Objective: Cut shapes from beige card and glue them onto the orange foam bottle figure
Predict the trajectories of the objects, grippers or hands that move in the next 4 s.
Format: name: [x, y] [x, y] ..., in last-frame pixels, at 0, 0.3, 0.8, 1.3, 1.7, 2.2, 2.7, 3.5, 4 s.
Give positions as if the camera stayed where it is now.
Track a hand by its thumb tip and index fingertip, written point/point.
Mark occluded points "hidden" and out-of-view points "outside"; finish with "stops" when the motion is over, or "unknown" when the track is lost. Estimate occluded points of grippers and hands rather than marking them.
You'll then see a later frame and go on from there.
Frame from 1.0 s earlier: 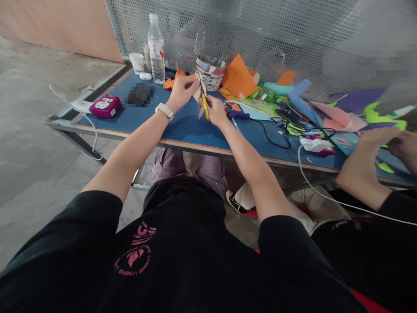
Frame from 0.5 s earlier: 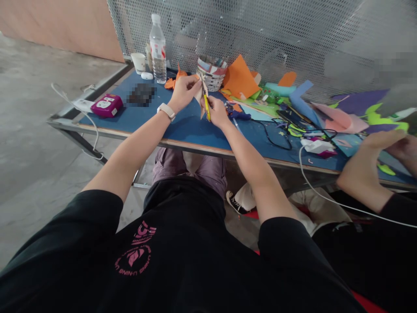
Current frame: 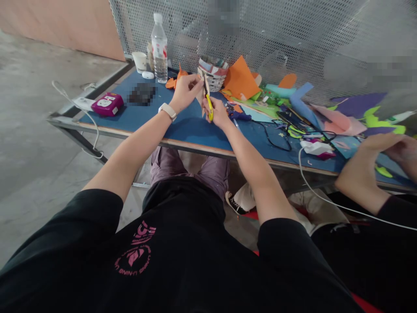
beige card: [201, 96] [201, 96] [199, 96] [199, 96] [197, 95] [196, 98] stops
left hand: [210, 81]/[196, 89] [209, 79]/[197, 89] [203, 74]/[196, 85] [205, 76]/[197, 86] [204, 78]/[198, 84] stops

